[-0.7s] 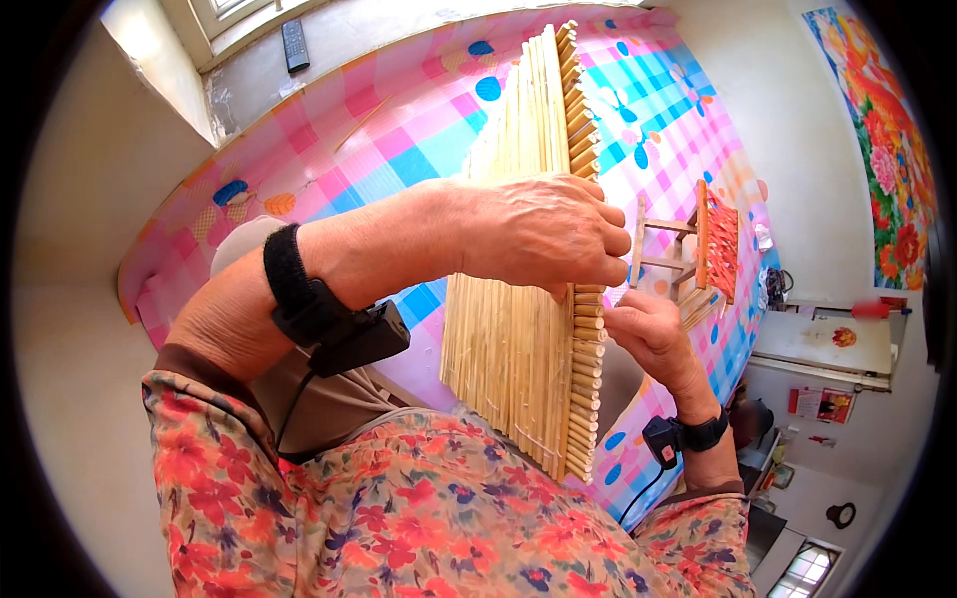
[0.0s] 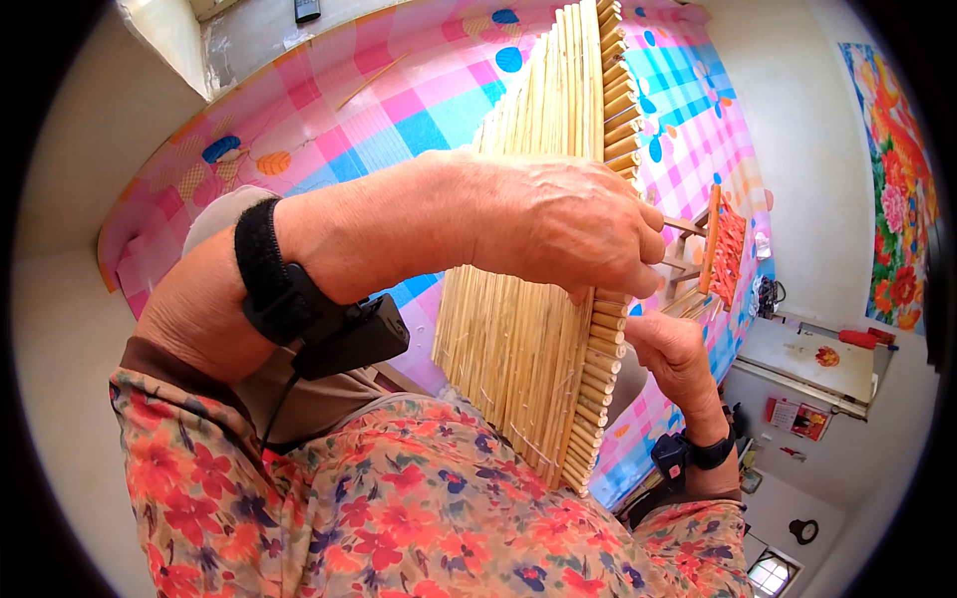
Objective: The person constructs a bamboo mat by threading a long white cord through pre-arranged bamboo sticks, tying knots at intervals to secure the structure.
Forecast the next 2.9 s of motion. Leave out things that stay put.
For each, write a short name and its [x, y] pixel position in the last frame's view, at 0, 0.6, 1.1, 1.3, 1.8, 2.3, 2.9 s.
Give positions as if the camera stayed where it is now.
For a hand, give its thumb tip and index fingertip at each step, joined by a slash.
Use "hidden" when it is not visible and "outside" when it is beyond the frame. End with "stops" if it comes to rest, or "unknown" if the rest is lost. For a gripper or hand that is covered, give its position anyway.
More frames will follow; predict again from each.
left hand: [597, 290]/[620, 277] [590, 287]/[611, 272] [584, 284]/[606, 266] [584, 284]/[603, 266] [577, 285]/[599, 267] [577, 287]/[597, 269] [587, 283]/[611, 265]
right hand: [627, 342]/[613, 324] [619, 343]/[609, 325] [622, 340]/[606, 324] [616, 340]/[602, 324] [612, 339]/[599, 323] [605, 338]/[596, 324] [600, 326]/[595, 286]

